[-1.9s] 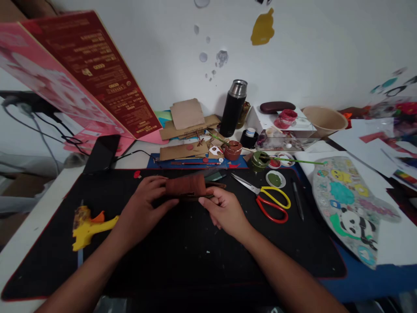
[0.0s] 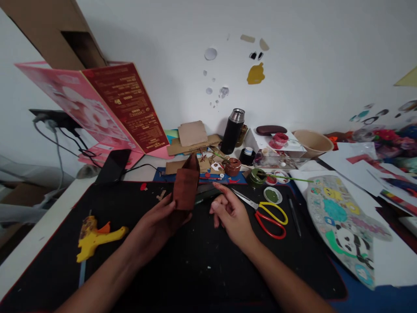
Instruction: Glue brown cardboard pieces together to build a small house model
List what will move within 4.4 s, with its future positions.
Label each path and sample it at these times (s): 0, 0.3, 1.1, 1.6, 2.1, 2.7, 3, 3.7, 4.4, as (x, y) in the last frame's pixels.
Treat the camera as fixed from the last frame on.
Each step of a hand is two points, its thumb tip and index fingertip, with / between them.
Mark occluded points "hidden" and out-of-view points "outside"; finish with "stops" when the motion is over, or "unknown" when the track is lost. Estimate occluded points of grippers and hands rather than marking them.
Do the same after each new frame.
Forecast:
brown cardboard boat-shaped house model: (186, 190) (193, 199) (190, 191) (188, 191) (191, 202) (192, 206) (193, 206) (193, 206) (190, 201)
left hand: (179, 202)/(183, 192) (197, 211)/(199, 194) (191, 201)/(187, 186) (185, 198)/(183, 185) (183, 208)/(184, 190) (187, 208)/(189, 192) (188, 210)/(190, 193) (187, 207)/(189, 192) (187, 200)/(191, 189)
right hand: (212, 201)/(212, 185) (205, 204)/(202, 192) (204, 203)/(201, 199) (206, 201)/(202, 198) (207, 195)/(203, 192) (205, 199)/(203, 200) (206, 198)/(204, 200) (206, 200)/(203, 202) (202, 192)/(201, 194)

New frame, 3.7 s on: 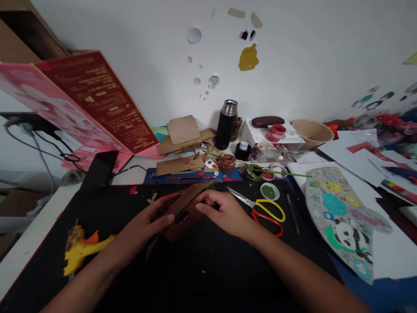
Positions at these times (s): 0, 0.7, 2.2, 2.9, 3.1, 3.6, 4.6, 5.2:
brown cardboard boat-shaped house model: (183, 211) (180, 207) (175, 210) (183, 208) (183, 209) (183, 212) (170, 206) (174, 191)
left hand: (176, 213)/(181, 195) (175, 207)/(182, 193) (170, 200)/(181, 197) (177, 198)/(188, 193) (178, 198)/(189, 195) (177, 201)/(187, 195) (161, 200)/(170, 203) (168, 194)/(174, 190)
right hand: (196, 205)/(194, 207) (193, 196)/(192, 198) (189, 209)/(195, 214) (192, 209)/(197, 215) (191, 214)/(195, 216) (190, 214)/(195, 217) (210, 186)/(203, 184) (207, 187)/(198, 187)

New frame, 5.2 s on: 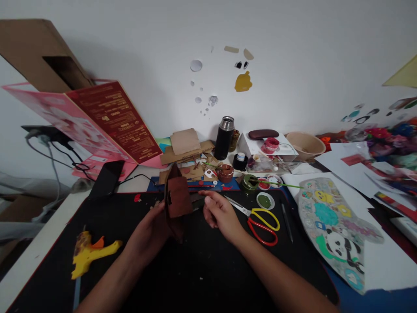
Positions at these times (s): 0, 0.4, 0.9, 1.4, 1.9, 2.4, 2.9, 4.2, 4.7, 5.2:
brown cardboard boat-shaped house model: (176, 199) (175, 200) (180, 200) (182, 200) (182, 201) (184, 201) (186, 201) (181, 211) (173, 198) (182, 199)
left hand: (170, 202)/(176, 198) (167, 203)/(176, 198) (176, 206)/(178, 199) (178, 204)/(179, 198) (179, 205)/(181, 198) (182, 207)/(182, 199) (185, 207)/(182, 198) (173, 209)/(180, 202) (162, 196)/(170, 189) (141, 197)/(152, 186)
right hand: (205, 196)/(198, 196) (193, 205)/(191, 203) (195, 208)/(196, 210) (197, 210)/(198, 211) (196, 212)/(197, 211) (197, 212)/(198, 211) (197, 213)/(198, 211) (195, 222)/(193, 221) (213, 195)/(196, 195) (205, 196)/(203, 208)

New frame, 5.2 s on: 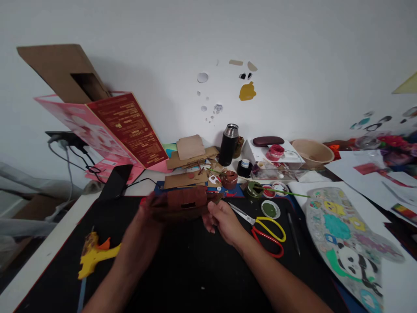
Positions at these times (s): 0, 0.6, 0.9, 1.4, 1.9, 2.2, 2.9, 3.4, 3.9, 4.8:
brown cardboard boat-shaped house model: (185, 204) (188, 217) (186, 221) (190, 222) (188, 225) (186, 226) (186, 224) (185, 224) (189, 212) (191, 207)
left hand: (146, 201)/(157, 191) (180, 221)/(185, 202) (181, 227)/(190, 202) (194, 237)/(204, 210) (176, 250)/(196, 201) (173, 246)/(195, 206) (169, 242)/(188, 206) (173, 235)/(188, 205) (175, 220)/(185, 194) (169, 213)/(173, 192)
right hand: (208, 202)/(206, 214) (207, 215)/(210, 224) (207, 217)/(211, 226) (205, 220)/(206, 225) (206, 219)/(210, 226) (203, 224)/(208, 229) (207, 219)/(210, 226) (204, 223)/(207, 227) (209, 210)/(214, 220) (221, 200)/(210, 218)

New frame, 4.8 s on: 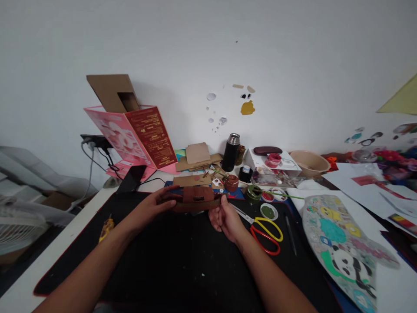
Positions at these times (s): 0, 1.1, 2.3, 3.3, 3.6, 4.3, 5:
brown cardboard boat-shaped house model: (197, 199) (194, 198) (187, 208) (183, 211) (191, 210) (187, 206) (188, 204)
left hand: (179, 200)/(182, 186) (175, 201)/(178, 185) (166, 217)/(176, 200) (180, 189)/(186, 194) (198, 185)/(206, 189) (183, 220)/(176, 203) (180, 213)/(184, 200)
right hand: (223, 194)/(212, 212) (213, 198)/(212, 201) (208, 202)/(208, 197) (201, 220)/(197, 223) (202, 220)/(200, 224) (202, 216)/(198, 216) (202, 205)/(199, 203)

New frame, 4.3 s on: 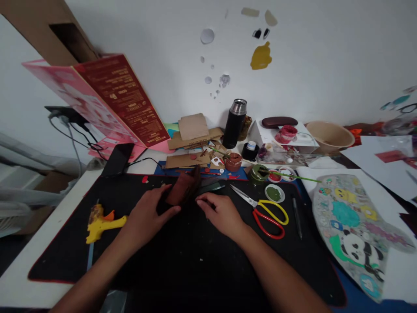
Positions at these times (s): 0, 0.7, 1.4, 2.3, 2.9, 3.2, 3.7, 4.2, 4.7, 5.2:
brown cardboard boat-shaped house model: (182, 190) (182, 189) (182, 191) (180, 197) (180, 196) (179, 196) (179, 198) (180, 195) (180, 195) (181, 188)
left hand: (178, 206)/(170, 187) (173, 200)/(178, 184) (174, 199)/(178, 182) (165, 209)/(174, 188) (161, 195)/(172, 190) (162, 194)/(172, 189) (155, 203)/(154, 196) (165, 208)/(165, 203) (167, 209)/(164, 199) (164, 200)/(163, 189)
right hand: (199, 202)/(194, 202) (198, 190)/(196, 187) (198, 194)/(197, 193) (197, 196)/(196, 201) (196, 197)/(196, 203) (197, 197)/(196, 203) (197, 198)/(196, 202) (197, 197)/(196, 201) (197, 197)/(195, 200) (201, 194)/(197, 191)

